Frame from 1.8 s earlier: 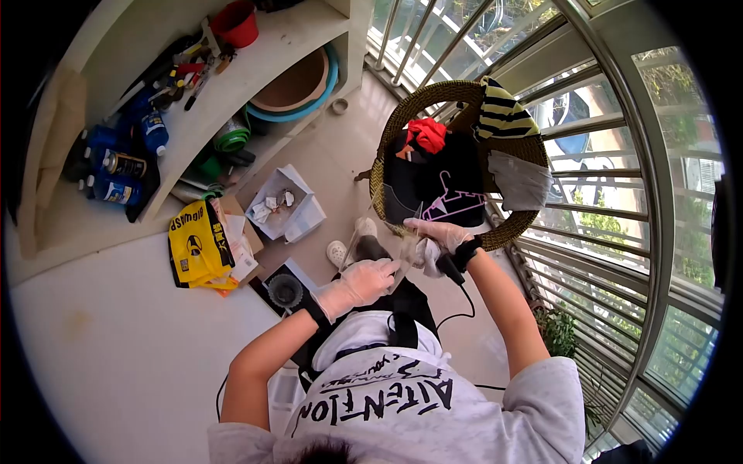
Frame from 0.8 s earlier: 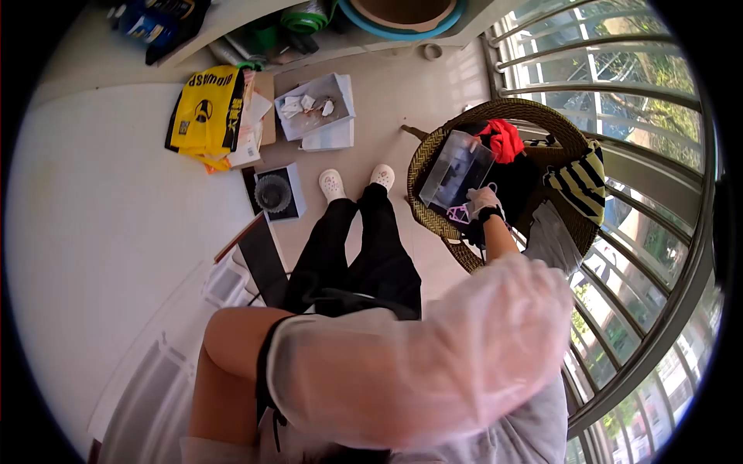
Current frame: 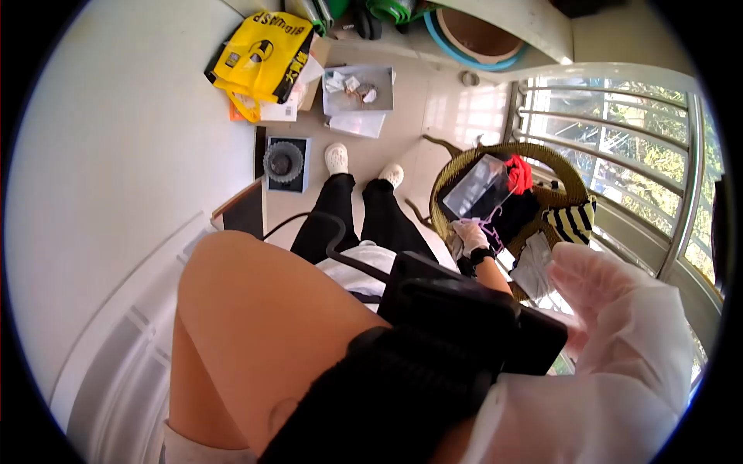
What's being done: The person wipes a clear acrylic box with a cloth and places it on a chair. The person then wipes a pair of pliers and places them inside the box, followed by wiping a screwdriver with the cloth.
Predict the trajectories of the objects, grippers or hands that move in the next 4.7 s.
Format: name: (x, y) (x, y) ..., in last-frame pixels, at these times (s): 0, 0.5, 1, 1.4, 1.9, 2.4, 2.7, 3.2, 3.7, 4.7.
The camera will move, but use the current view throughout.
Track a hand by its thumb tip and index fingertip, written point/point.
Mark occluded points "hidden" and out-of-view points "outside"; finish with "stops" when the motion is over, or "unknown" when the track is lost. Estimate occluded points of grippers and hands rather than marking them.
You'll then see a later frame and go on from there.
grey-white cleaning cloth: (460, 241) (448, 195) (402, 67) (474, 17) outside (333, 50) (343, 71) (300, 41) (294, 45) (328, 86)
left hand: (488, 401)/(524, 387) (264, 343)/(282, 296) (383, 36)/(394, 44) outside outside (309, 20)/(342, 13) (286, 54)/(319, 45) (323, 59)/(320, 25) (275, 51)/(288, 22) (323, 63)/(324, 59)
right hand: (450, 224)/(451, 236) (446, 200)/(448, 202) (439, 40)/(419, 20) (523, 1)/outside outside (366, 29)/(348, 4) (440, 34)/(404, 16) (282, 72)/(286, 32) (286, 59)/(289, 26) (344, 83)/(316, 13)

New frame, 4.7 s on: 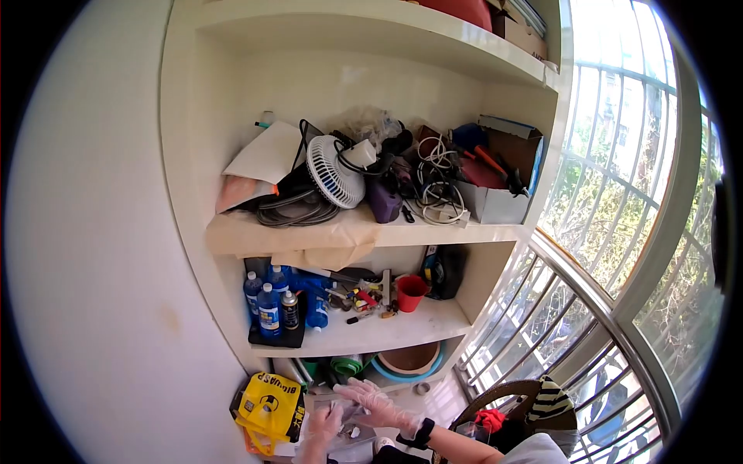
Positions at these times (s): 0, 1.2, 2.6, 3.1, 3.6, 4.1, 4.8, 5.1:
grey-white cleaning cloth: (346, 415) (349, 397) (354, 397) (360, 405) (357, 402) (377, 408) (383, 403) (403, 391)
left hand: (339, 407)/(336, 405) (327, 386)/(321, 371) (364, 409)/(354, 388) (353, 414)/(347, 401) (334, 397)/(331, 390) (380, 408)/(376, 389) (373, 385)/(365, 380) (380, 357)/(379, 357)
right hand: (354, 411)/(338, 386) (389, 399)/(381, 391) (364, 391)/(369, 384) (388, 381)/(394, 376) (397, 374)/(392, 361) (377, 402)/(370, 383) (416, 416)/(406, 399) (421, 373)/(397, 371)

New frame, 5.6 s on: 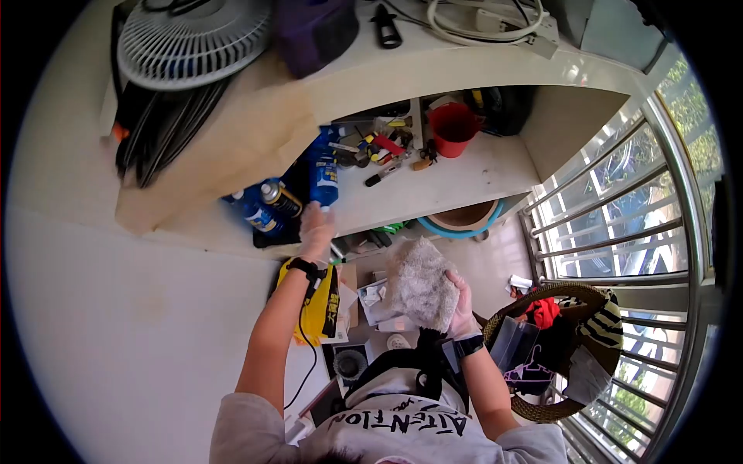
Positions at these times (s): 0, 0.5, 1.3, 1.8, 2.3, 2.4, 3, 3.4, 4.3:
grey-white cleaning cloth: (420, 284) (485, 267) (466, 258) (429, 278) (415, 303) (414, 295) (348, 392) (350, 388) (355, 376)
blue-handled groove-joint pliers: hidden hidden hidden (307, 192) (331, 254) (343, 269) (312, 335) (316, 344) (369, 351)
left hand: (331, 207)/(318, 203) (312, 169)/(308, 152) (324, 173)/(319, 185) (300, 209)/(300, 220) (301, 303)/(310, 312) (305, 323)/(312, 335) (311, 379)/(324, 386) (307, 386)/(329, 376) (339, 387)/(361, 382)
right hand: (450, 268)/(424, 261) (507, 261)/(492, 252) (492, 248)/(472, 240) (452, 261)/(428, 253) (434, 288)/(412, 278) (435, 283)/(414, 272) (347, 378)/(339, 372) (335, 382)/(333, 367) (360, 375)/(352, 348)

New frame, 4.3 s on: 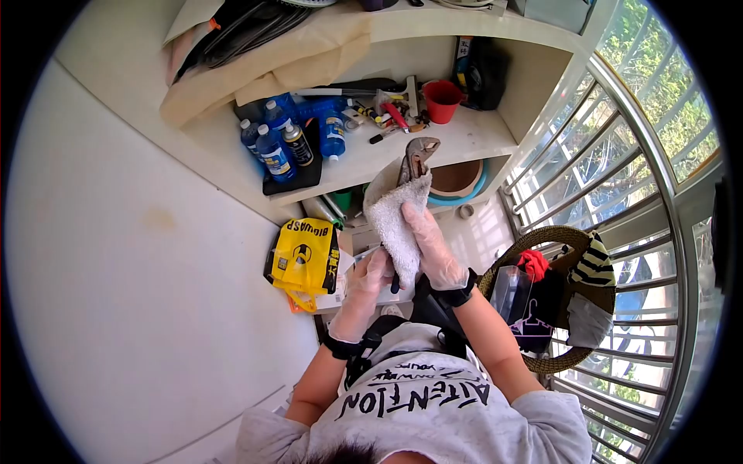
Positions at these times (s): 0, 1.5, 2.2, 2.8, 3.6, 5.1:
grey-white cleaning cloth: (396, 218) (375, 264) (424, 272) (413, 234) (402, 266) (411, 230)
blue-handled groove-joint pliers: (407, 191) (351, 243) (326, 241) (330, 243) (333, 241) (334, 266)
left hand: (375, 245)/(392, 254) (330, 212)/(361, 203) (259, 210)/(280, 211) (266, 209)/(290, 211) (268, 203)/(291, 204) (279, 222)/(315, 231)
right hand: (406, 202)/(391, 194) (371, 257)/(373, 236) (414, 265)/(410, 253) (424, 213)/(407, 203) (393, 263)/(395, 250) (433, 197)/(402, 194)

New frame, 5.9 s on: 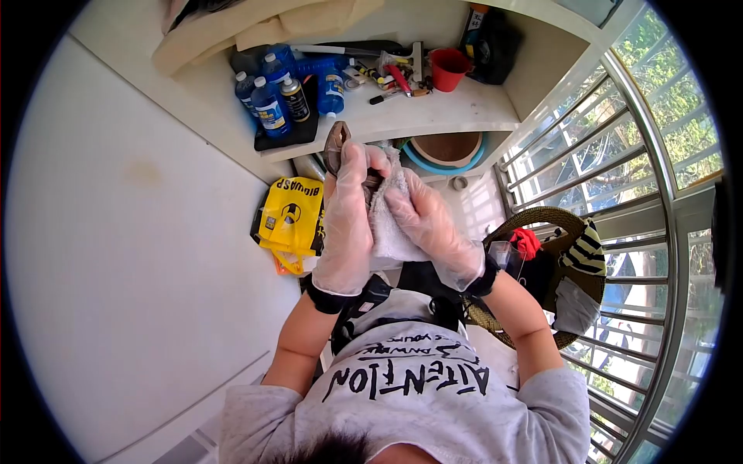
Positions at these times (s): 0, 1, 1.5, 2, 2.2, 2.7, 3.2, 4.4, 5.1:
grey-white cleaning cloth: (395, 215) (410, 256) (417, 264) (396, 219) (371, 216) (389, 245) (386, 271) (407, 239) (350, 229)
blue-handled groove-joint pliers: (365, 186) (327, 205) (294, 205) (345, 198) (332, 187) (342, 217) (306, 232) (291, 221) (305, 215)
left hand: (354, 141)/(376, 166) (257, 155)/(278, 157) (223, 161)/(270, 167) (356, 162)/(366, 167) (341, 160)/(355, 167) (290, 165)/(315, 173) (231, 192)/(261, 193) (220, 189)/(252, 192) (238, 178)/(261, 147)
right hand: (383, 196)/(389, 179) (399, 259)/(385, 236) (405, 261)/(396, 229) (385, 200)/(375, 173) (356, 208)/(355, 182) (386, 236)/(394, 223) (388, 256)/(373, 242) (401, 234)/(392, 217) (378, 240)/(351, 215)

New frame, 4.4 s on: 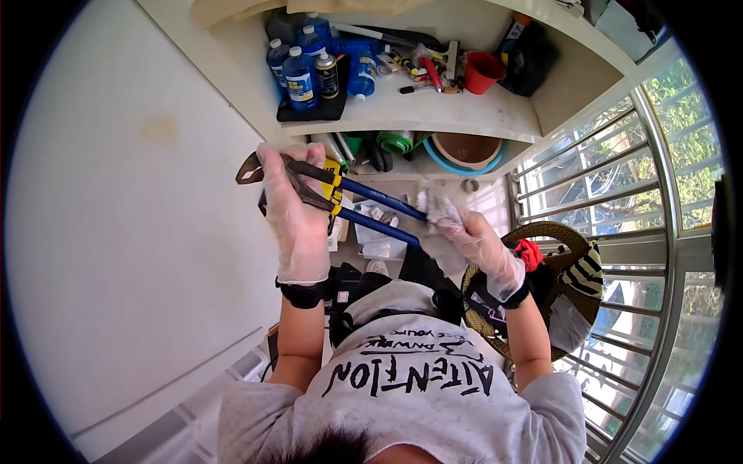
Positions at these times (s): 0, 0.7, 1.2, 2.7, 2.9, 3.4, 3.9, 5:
grey-white cleaning cloth: (441, 230) (388, 211) (530, 223) (531, 198) (555, 215) (552, 233) (559, 209) (388, 165)
blue-handled groove-joint pliers: (329, 193) (348, 188) (324, 183) (287, 192) (284, 195) (298, 193) (305, 194) (370, 187)
left hand: (256, 146)/(291, 155) (286, 135)/(312, 108) (256, 135)/(278, 114) (218, 158)/(235, 139) (216, 161)/(234, 141) (228, 158)/(247, 137) (230, 156)/(252, 134) (319, 119)/(352, 135)
right hand: (437, 224)/(428, 206) (414, 226)/(392, 196) (466, 286)/(458, 270) (464, 225)/(458, 209) (465, 224)/(459, 209) (468, 222)/(462, 208) (490, 247)/(474, 234) (379, 189)/(380, 158)

